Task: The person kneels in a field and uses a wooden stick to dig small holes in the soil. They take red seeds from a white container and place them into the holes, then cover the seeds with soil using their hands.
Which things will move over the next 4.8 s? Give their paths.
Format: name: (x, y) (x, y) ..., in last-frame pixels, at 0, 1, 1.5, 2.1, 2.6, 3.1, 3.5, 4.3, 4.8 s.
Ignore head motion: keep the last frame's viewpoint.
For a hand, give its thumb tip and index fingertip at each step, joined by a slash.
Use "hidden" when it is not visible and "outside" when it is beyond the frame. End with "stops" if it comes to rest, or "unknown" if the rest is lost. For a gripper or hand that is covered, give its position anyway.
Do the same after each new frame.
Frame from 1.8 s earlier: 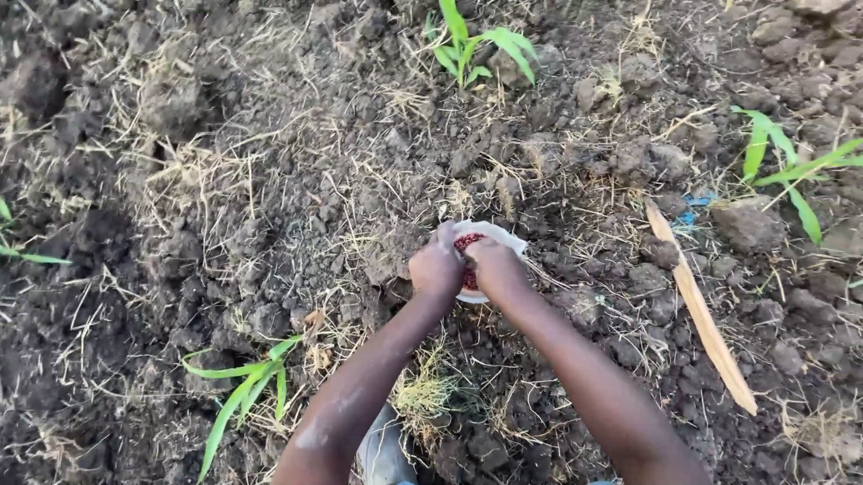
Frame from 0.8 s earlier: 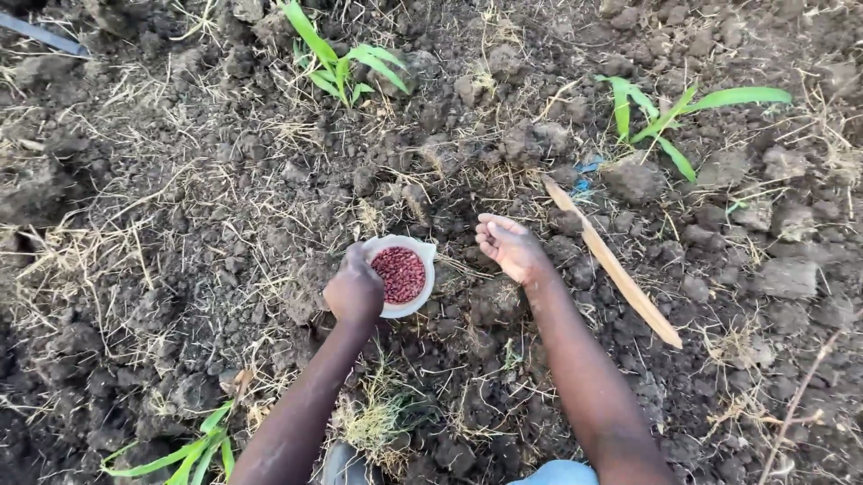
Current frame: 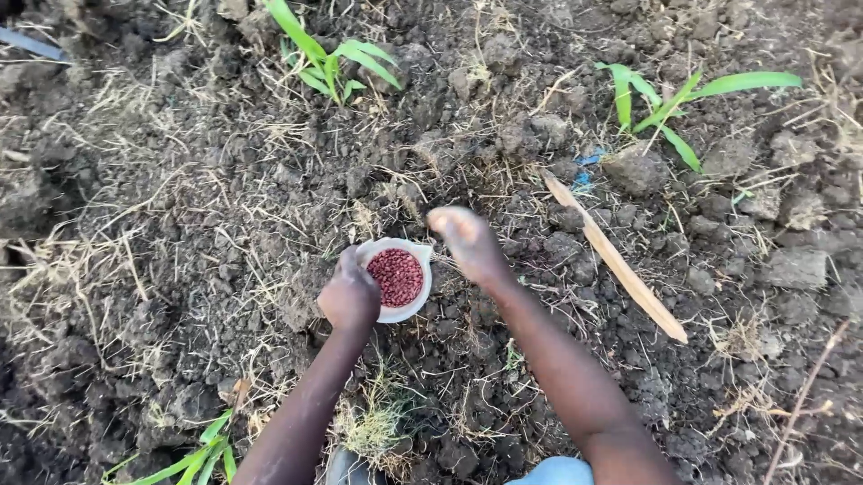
white plastic container of red seeds: (394, 280) (393, 282) (391, 280) (397, 321) outside outside outside outside outside
pointed wooden stick: (612, 257) (612, 257) (613, 264) (528, 276) (368, 352) (346, 356) (344, 357) (333, 363) (324, 236)
left hand: (359, 271)/(357, 255) (358, 274)/(358, 259) (361, 274)/(353, 265) (371, 354)/(354, 302) outside outside outside outside outside
right hand: (439, 222)/(430, 215) (491, 216)/(495, 194) (577, 270)/(609, 235) (542, 314)/(557, 290) (361, 358)/(366, 343) (335, 368)/(346, 366) (329, 370)/(349, 360) (330, 366)/(345, 382) (332, 250)/(319, 237)

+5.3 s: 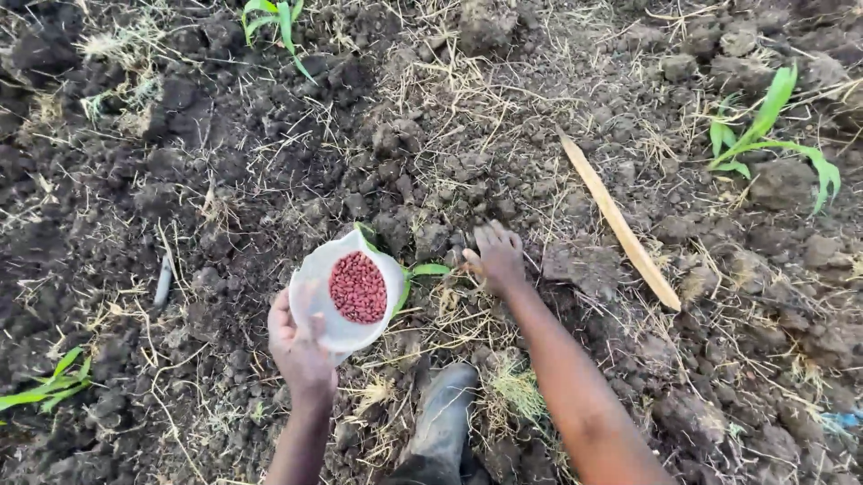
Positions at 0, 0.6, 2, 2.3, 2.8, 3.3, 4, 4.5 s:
white plastic container of red seeds: (348, 294) (358, 287) (363, 293) (387, 290) (456, 320) (474, 332) (461, 327) (457, 333)
left hand: (315, 317)/(301, 288) (325, 306)/(312, 280) (326, 321)/(315, 287) (348, 314)/(342, 281) (417, 329)/(419, 293) (442, 345)/(448, 310) (430, 338)/(434, 305) (426, 344)/(428, 309)
right hand: (463, 251)/(476, 227) (460, 256)/(477, 224) (452, 254)/(472, 225) (454, 263)/(473, 239) (519, 294)/(524, 286) (462, 325)/(458, 318) (489, 305)/(469, 303) (507, 259)/(499, 241)

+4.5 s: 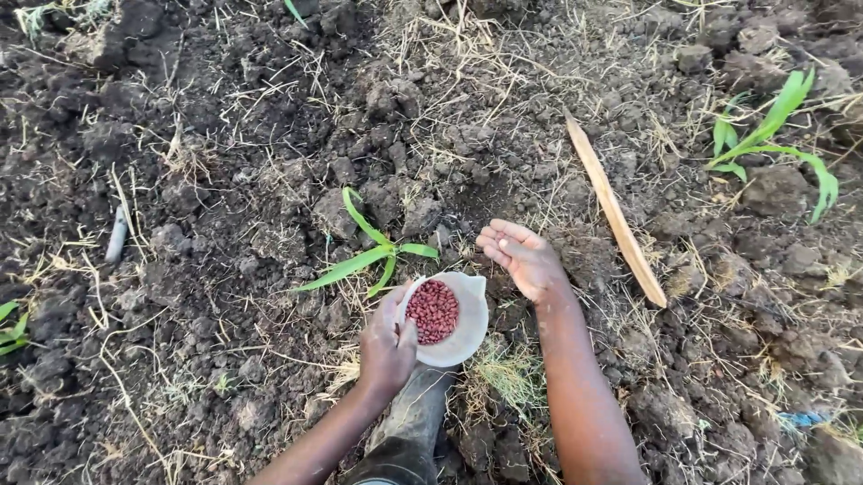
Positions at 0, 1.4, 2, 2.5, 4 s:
white plastic container of red seeds: (444, 318) (434, 315) (436, 317) (428, 323) (538, 68)
pointed wooden stick: (615, 213) (615, 213) (615, 213) (615, 213) (712, 314)
left hand: (410, 327)/(414, 290) (400, 327)/(402, 294) (398, 326)/(402, 291) (389, 332)/(392, 296) (500, 65)/(514, 19)
right hand: (500, 243)/(493, 223) (514, 213)/(507, 197) (440, 194)/(415, 177) (507, 162)/(514, 143) (737, 339)/(722, 303)

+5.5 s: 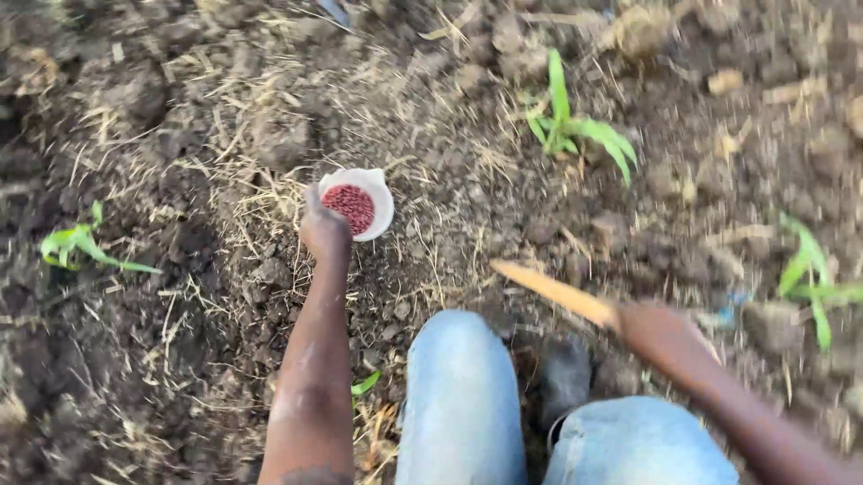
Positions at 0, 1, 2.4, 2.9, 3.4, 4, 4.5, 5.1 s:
pointed wooden stick: (604, 314) (641, 289) hidden (637, 281) (617, 308) (599, 234) (590, 278) (611, 244)
right hand: (631, 322)/(625, 324) (664, 302)/(640, 269) unknown

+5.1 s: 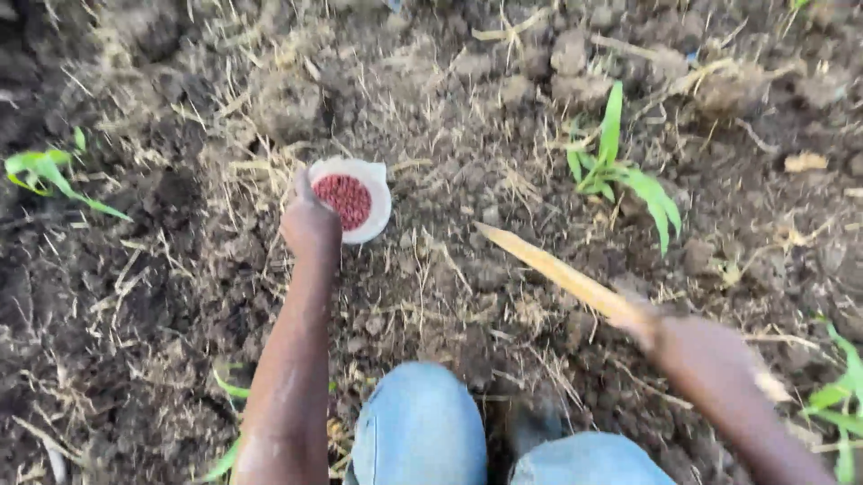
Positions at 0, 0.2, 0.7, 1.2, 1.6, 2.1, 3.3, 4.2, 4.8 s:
pointed wooden stick: (628, 313) (636, 314) (554, 322) (656, 324) (579, 314) (608, 289) (540, 204) stops
left hand: (314, 207)/(303, 168) (312, 197)/(308, 170) (316, 206)/(304, 166) (316, 200)/(304, 168) (314, 201)/(306, 166) (312, 207)/(301, 169) (301, 205)/(294, 175) (300, 196)/(293, 177) (301, 191)/(294, 174)
right hand: (646, 344)/(669, 359) (624, 309)/(635, 307) (556, 322)/(549, 303) (675, 345)/(656, 318) (583, 318)/(589, 337) (612, 302)/(613, 283) (451, 255)/(461, 236) (451, 257)/(462, 243) (450, 253)/(458, 245)

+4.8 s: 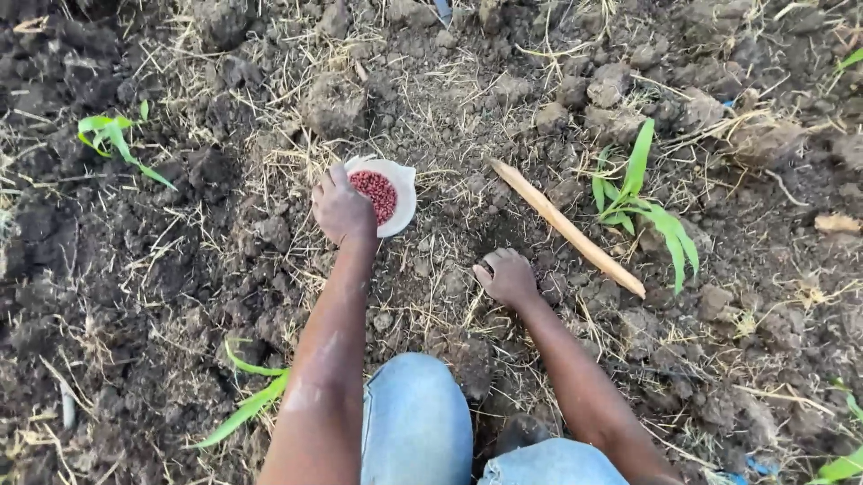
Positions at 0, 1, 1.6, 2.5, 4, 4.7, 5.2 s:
left hand: (344, 191)/(340, 175) (351, 193)/(346, 175) (359, 185)/(351, 172) (360, 180)/(365, 164) (352, 180)/(356, 170) stops
right hand: (476, 272)/(484, 266) (478, 272)/(487, 250) (504, 301)/(510, 300) (382, 217)/(372, 208) (525, 251)/(522, 244) (532, 252)/(533, 247) (522, 250)/(528, 254)

